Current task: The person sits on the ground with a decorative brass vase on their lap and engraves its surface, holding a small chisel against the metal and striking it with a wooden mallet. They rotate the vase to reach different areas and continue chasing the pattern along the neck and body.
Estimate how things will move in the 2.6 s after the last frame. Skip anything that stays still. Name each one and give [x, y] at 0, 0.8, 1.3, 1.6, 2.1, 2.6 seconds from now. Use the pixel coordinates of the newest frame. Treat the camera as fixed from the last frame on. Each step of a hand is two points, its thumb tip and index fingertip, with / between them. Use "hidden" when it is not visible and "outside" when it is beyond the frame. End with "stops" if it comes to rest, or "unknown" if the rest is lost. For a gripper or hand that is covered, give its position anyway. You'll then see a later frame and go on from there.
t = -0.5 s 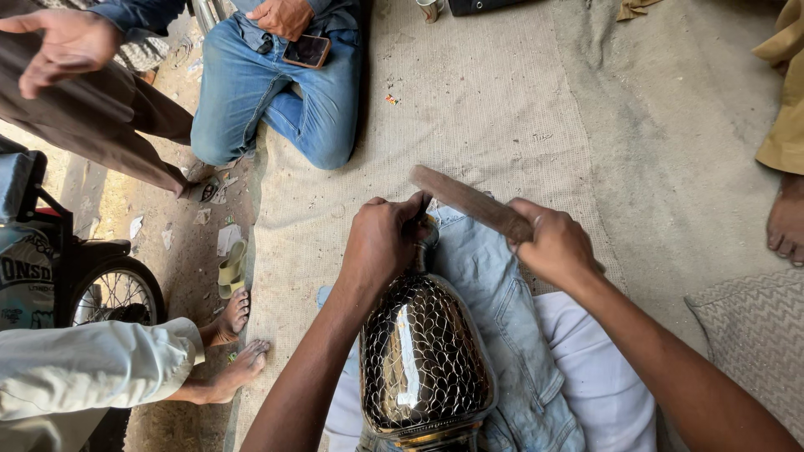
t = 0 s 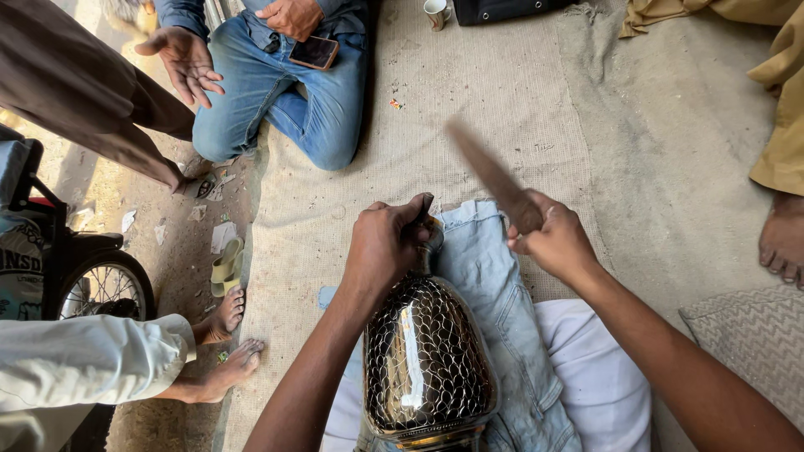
wooden stick mallet: [495, 178] [482, 175] [467, 190] [472, 173] [460, 180] [451, 171]
small metal chisel: [423, 208] [417, 207] [416, 209] [411, 208] [407, 212] [398, 215]
left hand: [419, 231]/[430, 194] [412, 231]/[421, 192] [411, 231]/[415, 206] [412, 228]/[412, 205] [410, 229]/[410, 206] [402, 231]/[402, 211]
right hand: [509, 237]/[500, 209] [505, 229]/[493, 196] [513, 229]/[495, 201] [499, 226]/[485, 190] [510, 222]/[488, 195] [494, 210]/[476, 177]

